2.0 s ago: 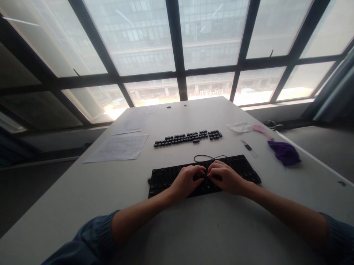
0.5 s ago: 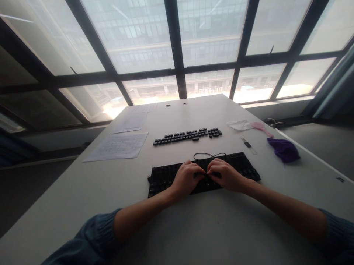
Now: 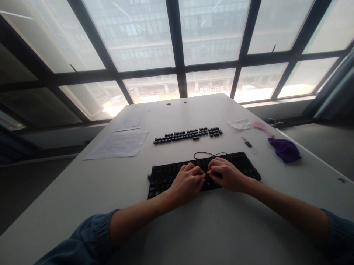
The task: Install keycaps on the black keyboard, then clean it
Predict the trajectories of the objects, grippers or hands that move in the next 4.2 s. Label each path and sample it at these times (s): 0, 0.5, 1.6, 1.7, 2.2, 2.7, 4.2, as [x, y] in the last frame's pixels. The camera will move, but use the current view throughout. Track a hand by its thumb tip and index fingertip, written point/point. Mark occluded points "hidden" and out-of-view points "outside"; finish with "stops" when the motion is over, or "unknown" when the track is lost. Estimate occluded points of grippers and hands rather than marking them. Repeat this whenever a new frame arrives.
wide black keycap: [196, 138] [196, 138] [196, 138] [197, 139] [213, 165] [214, 168] [214, 168]
left hand: [205, 180]/[208, 181] [187, 155]/[192, 152] [196, 139]/[196, 141] [197, 140]/[197, 141] [212, 168]/[211, 168] [212, 171]/[213, 172] [213, 170]/[214, 171]
right hand: [210, 175]/[210, 177] [220, 156]/[219, 161] [198, 138]/[197, 141] [199, 140]/[198, 141] [216, 167]/[214, 168] [217, 170]/[215, 171] [218, 169]/[216, 172]

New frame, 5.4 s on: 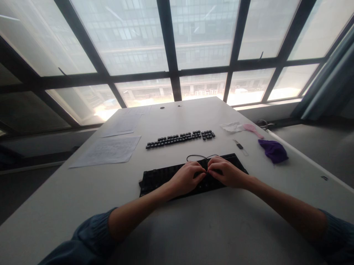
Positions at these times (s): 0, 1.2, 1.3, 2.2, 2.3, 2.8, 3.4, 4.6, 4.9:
small black keycap: [204, 139] [206, 139] [211, 146] [231, 167] [230, 167] [211, 167] [202, 166] stops
small black keycap: [208, 138] [209, 138] [213, 141] [234, 166] [234, 166] [214, 167] [205, 165] stops
left hand: [205, 175]/[207, 175] [206, 141]/[208, 141] [211, 146]/[212, 146] [230, 168]/[231, 167] [229, 168]/[231, 167] [210, 168]/[212, 167] [201, 168]/[203, 168] [204, 171]/[204, 173] [203, 167]/[203, 169]
right hand: [211, 172]/[210, 175] [209, 138]/[208, 139] [214, 141]/[213, 142] [235, 168]/[234, 169] [234, 167]/[234, 168] [216, 166]/[216, 168] [207, 166]/[207, 168] stops

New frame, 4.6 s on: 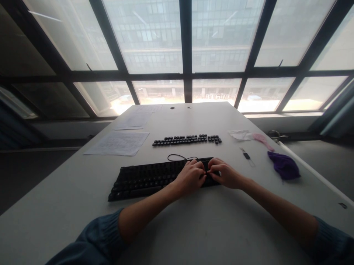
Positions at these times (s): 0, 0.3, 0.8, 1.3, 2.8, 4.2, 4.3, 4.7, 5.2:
long black keycap: [220, 141] [220, 141] [220, 141] [221, 140] [216, 166] stops
left hand: [206, 176]/[206, 178] [206, 171]/[205, 174] [215, 142]/[216, 141] [216, 142]/[218, 144] [212, 171]/[214, 173] [214, 172]/[213, 176] [214, 172]/[213, 175] stops
right hand: [211, 173]/[211, 177] [211, 171]/[211, 175] [222, 140]/[220, 139] [222, 141]/[221, 141] [217, 170]/[212, 165] [214, 170]/[212, 166] [214, 170]/[212, 167] [214, 169]/[214, 165] [213, 166]/[214, 165]

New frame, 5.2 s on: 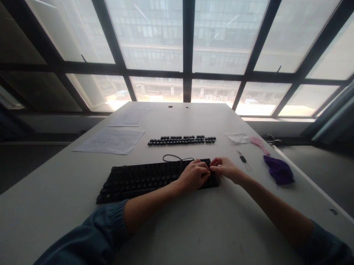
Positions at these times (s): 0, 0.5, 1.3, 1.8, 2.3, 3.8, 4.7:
medium-width black keycap: [150, 144] [150, 144] [150, 144] [150, 144] [150, 144] [150, 144] [135, 154]
left hand: [210, 175]/[211, 177] [210, 175]/[211, 176] [210, 174]/[211, 177] [210, 175]/[210, 178] [208, 170]/[211, 170] [146, 146]/[147, 144] [136, 156]/[137, 154]
right hand: [209, 169]/[210, 167] [212, 170]/[211, 168] [207, 169]/[212, 166] [209, 169]/[212, 164] [209, 164]/[211, 164] [168, 148]/[169, 150] [149, 152]/[149, 152]

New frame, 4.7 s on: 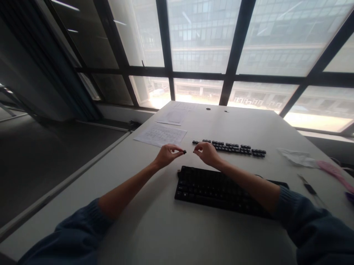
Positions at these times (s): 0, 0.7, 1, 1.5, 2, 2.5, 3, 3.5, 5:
medium-width black keycap: [184, 152] [184, 176] [184, 176] [185, 176] [185, 178] [184, 179] [184, 179] hidden hidden
small black keycap: hidden hidden hidden [198, 148] [198, 148] [198, 148] [199, 147] [201, 147] [195, 179]
small black keycap: hidden hidden hidden [201, 149] [201, 149] [201, 149] [203, 148] [204, 147] [199, 179]
left hand: [185, 154]/[184, 152] [184, 177]/[185, 178] [183, 178]/[185, 178] [183, 177]/[185, 178] [183, 180]/[186, 181] [184, 179]/[182, 185] [192, 148]/[194, 146] [200, 146]/[202, 147] [194, 180]/[195, 180]
right hand: [195, 151]/[195, 152] [190, 178]/[188, 179] [190, 178]/[187, 179] [191, 177]/[188, 179] [189, 179]/[190, 185] [190, 181]/[191, 186] [208, 152]/[205, 150] [205, 148]/[204, 148] [202, 181]/[199, 183]

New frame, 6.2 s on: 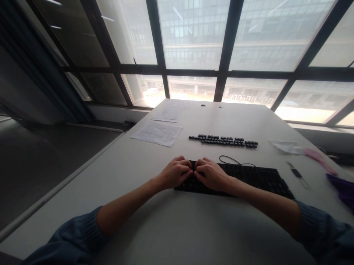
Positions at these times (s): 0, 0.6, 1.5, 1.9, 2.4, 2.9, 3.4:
small black keycap: [202, 142] [203, 141] [200, 160] [201, 170] stops
small black keycap: [206, 142] [208, 142] [207, 162] [205, 170] stops
left hand: [192, 173]/[191, 177] [202, 141]/[204, 140] [199, 159]/[200, 158] [200, 172]/[203, 173] [199, 172]/[203, 174] [199, 171]/[202, 173] [201, 173]/[201, 177]
right hand: [195, 174]/[197, 179] [208, 143]/[207, 143] [208, 163]/[206, 164] [206, 171]/[204, 173] [206, 173]/[204, 174] [206, 172]/[204, 173] [205, 174]/[205, 177]

